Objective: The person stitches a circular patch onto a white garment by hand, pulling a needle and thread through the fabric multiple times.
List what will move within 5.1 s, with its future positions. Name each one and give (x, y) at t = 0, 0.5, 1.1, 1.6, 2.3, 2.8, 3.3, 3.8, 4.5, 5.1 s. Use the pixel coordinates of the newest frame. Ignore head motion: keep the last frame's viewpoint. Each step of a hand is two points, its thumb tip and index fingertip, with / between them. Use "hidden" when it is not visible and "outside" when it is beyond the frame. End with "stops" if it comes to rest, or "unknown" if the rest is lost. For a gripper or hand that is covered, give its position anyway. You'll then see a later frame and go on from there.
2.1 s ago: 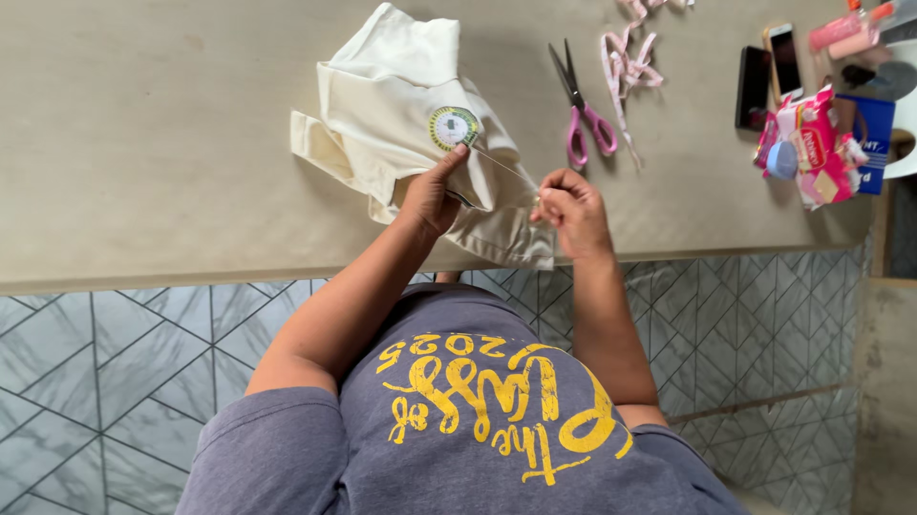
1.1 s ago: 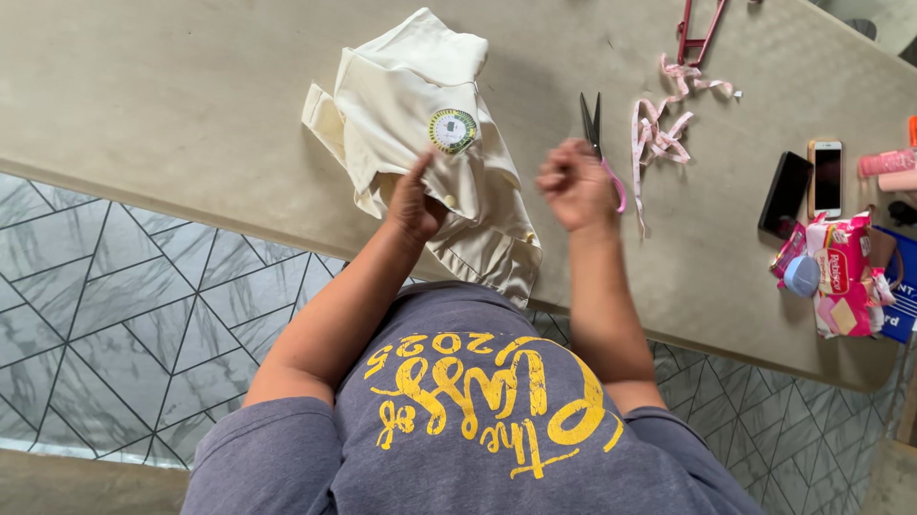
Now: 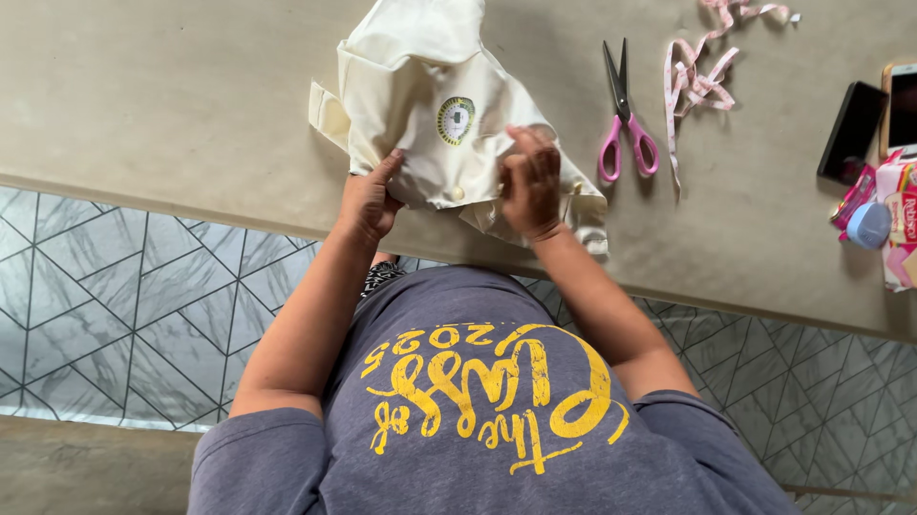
white garment with round patch: (433, 112) (430, 128) (434, 125) (429, 128) (433, 131) (425, 139) stops
sewing needle with white thread: (510, 134) (523, 169) (667, 158) (657, 144) (336, 131) (450, 182) (458, 174) (445, 91) (388, 218) (458, 176)
left hand: (399, 155)/(391, 141) (408, 154)/(391, 132) (423, 150)/(414, 142) (441, 163)/(437, 152) (444, 179)/(438, 166) (442, 177)/(440, 167) (440, 177)/(439, 162) (442, 172)/(437, 156) (415, 177)/(446, 170) (443, 171)/(444, 156)
right hand: (506, 163)/(510, 167) (523, 189)/(527, 184) (663, 164)/(661, 160) (660, 145)/(658, 143) (339, 151)/(330, 147) (437, 209)/(436, 200) (466, 179)/(466, 175) (450, 96)/(454, 94) (389, 222)/(387, 214) (468, 183)/(463, 177)

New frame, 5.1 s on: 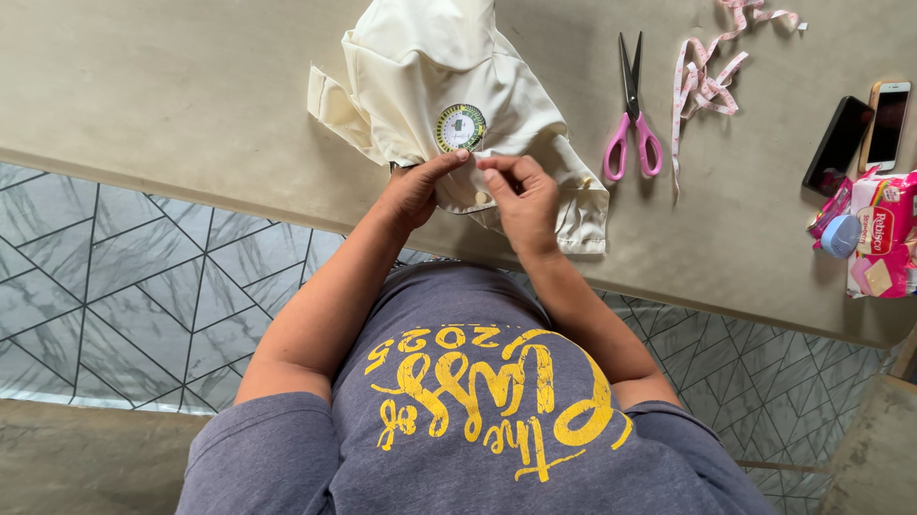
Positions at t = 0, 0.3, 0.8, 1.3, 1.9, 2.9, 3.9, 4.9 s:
sewing needle with white thread: (477, 162) (585, 89) outside (397, 189) (486, 157) (481, 156) (481, 155) (483, 148)
left hand: (460, 155)/(459, 137) (461, 154)/(456, 134) (476, 148)/(471, 133) (456, 167)/(471, 153) (469, 152)/(466, 135) stops
right hand: (488, 171)/(482, 164) (596, 64)/(596, 58) outside (399, 188)/(398, 183) (496, 166)/(492, 158) (493, 166)/(488, 157) (488, 160)/(489, 158) (482, 150)/(497, 137)

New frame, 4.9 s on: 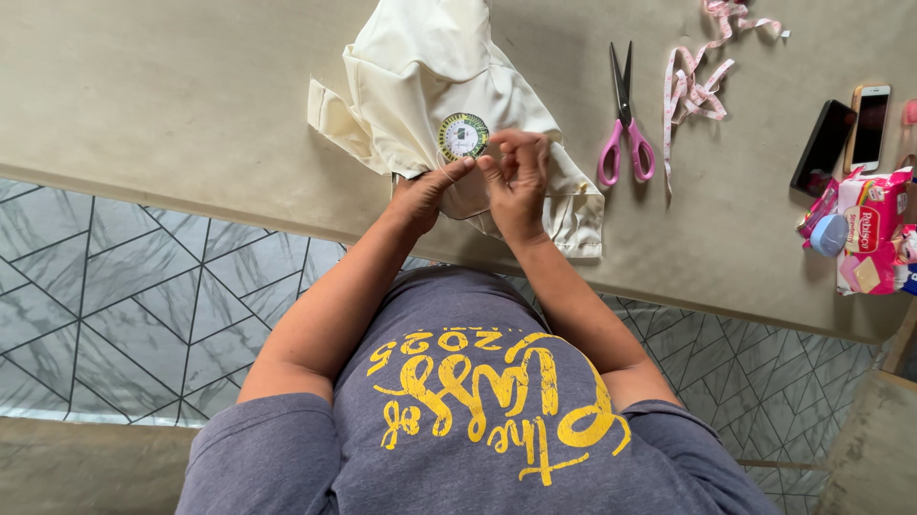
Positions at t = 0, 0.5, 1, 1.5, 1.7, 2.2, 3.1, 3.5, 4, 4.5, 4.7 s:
sewing needle with white thread: (479, 156) (487, 159) (498, 222) (498, 235) (506, 228) (479, 166) (478, 179) (487, 172) (495, 175) (485, 155) (492, 152)
left hand: (464, 164)/(462, 148) (459, 161)/(456, 146) (453, 143)/(459, 142) (451, 144)/(458, 146) (454, 144)/(462, 145) (462, 154)/(456, 141) (467, 161)/(464, 149) (465, 155)/(468, 157) (466, 162)/(463, 155) (471, 161)/(476, 158) (472, 166)/(471, 155)
right hand: (477, 159)/(492, 145) (515, 158)/(516, 157) (530, 204)/(525, 205) (507, 235)/(507, 240) (510, 231)/(508, 227) (480, 176)/(481, 175) (477, 189)/(477, 192) (499, 189)/(500, 186) (496, 181)/(498, 180) (490, 154)/(492, 159) (499, 148)/(498, 155)

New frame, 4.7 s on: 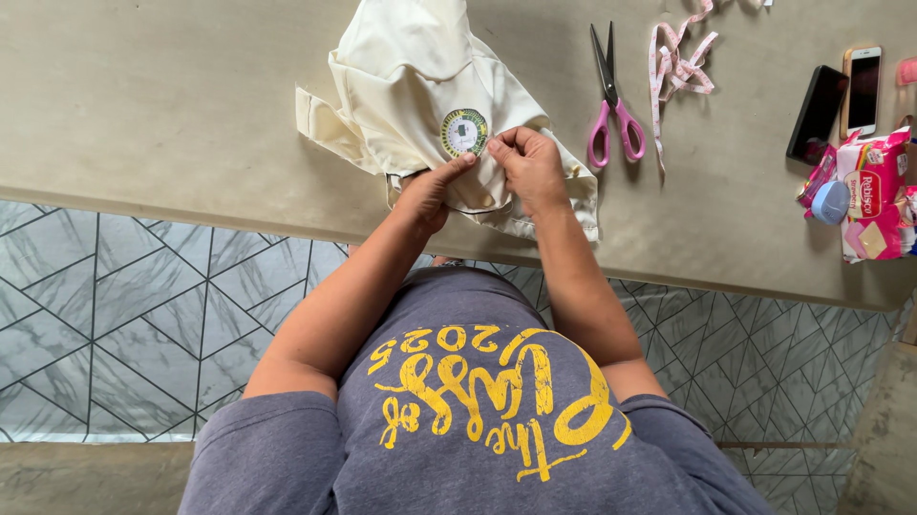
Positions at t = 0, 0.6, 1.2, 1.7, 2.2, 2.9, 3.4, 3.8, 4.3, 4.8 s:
sewing needle with white thread: (486, 143) (482, 141) (453, 26) (342, 177) (453, 191) (486, 160) stops
left hand: (467, 159)/(466, 148) (468, 158)/(474, 152) (467, 161)/(468, 151) (453, 164)/(444, 151) (468, 161)/(479, 173) (473, 161)/(479, 154) stops
right hand: (492, 138)/(493, 145) (485, 141)/(488, 141) (464, 30)/(453, 29) (353, 181)/(351, 179) (459, 195)/(451, 192) (495, 171)/(494, 166) (498, 169)/(495, 164) (495, 166)/(494, 161) stops

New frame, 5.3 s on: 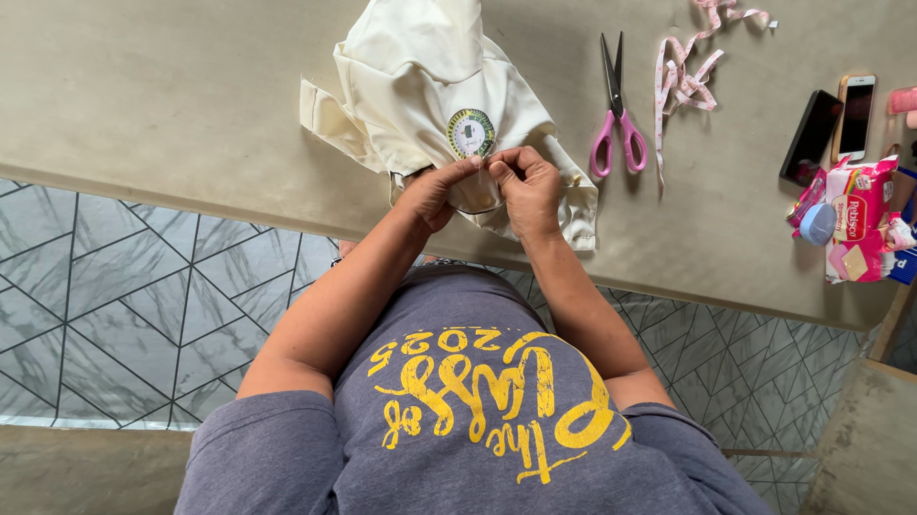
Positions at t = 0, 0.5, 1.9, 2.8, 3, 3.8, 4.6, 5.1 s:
white garment with round patch: (441, 114) (439, 114) (439, 112) (434, 111) (436, 110) (437, 109) (438, 110) (453, 99)
sewing needle with white thread: (484, 162) (481, 157) (468, 163) (516, 200) (519, 205) (529, 206) (484, 134) (365, 72)
left hand: (472, 159)/(484, 159) (469, 156)/(482, 157) (462, 154)/(475, 155) (459, 134)/(467, 134) (462, 134)/(464, 132) (461, 136)/(464, 133) (469, 151)/(477, 145) (465, 157)/(470, 144)
right hand: (491, 162)/(493, 161) (486, 161)/(489, 161) (466, 155)/(473, 157) (521, 208)/(520, 200) (527, 210)/(528, 210) (528, 210)/(533, 211) (491, 134)/(493, 134) (384, 81)/(365, 73)

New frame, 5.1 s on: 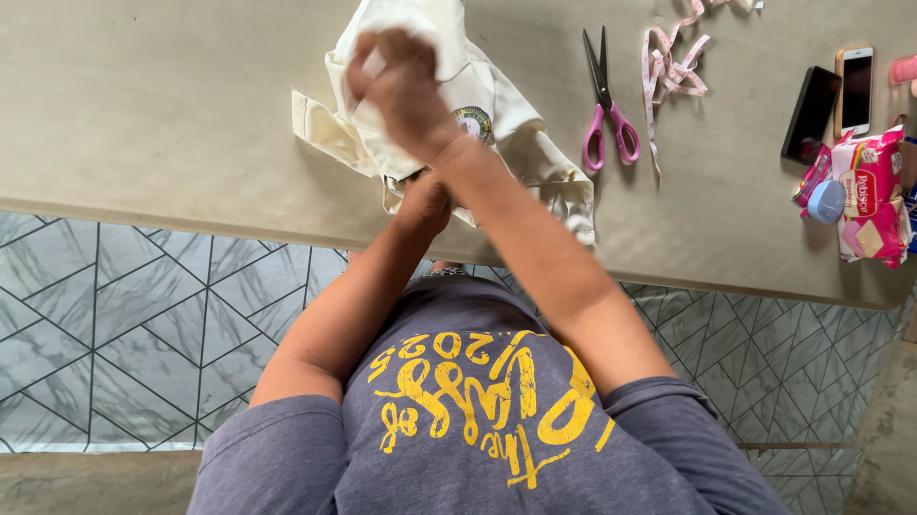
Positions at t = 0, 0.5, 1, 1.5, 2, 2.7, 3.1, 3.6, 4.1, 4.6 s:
white garment with round patch: (447, 103) (436, 113) stops
sewing needle with white thread: (355, 83) (377, 208) (471, 168) (487, 154) (482, 156) (479, 156) (481, 158) (482, 157) (478, 157) (459, 172)
left hand: (462, 159)/(467, 146) (448, 184)/(462, 160) (460, 144)/(474, 145) (466, 154)/(478, 147) stops
right hand: (375, 90)/(355, 84) (385, 223)/(383, 219) (476, 180)/(474, 172) (496, 165)/(492, 160) (492, 168)/(487, 158) (489, 165)/(485, 160) (488, 164)/(487, 161) (487, 161)/(488, 161) (481, 155)/(510, 151) (457, 163)/(469, 163)

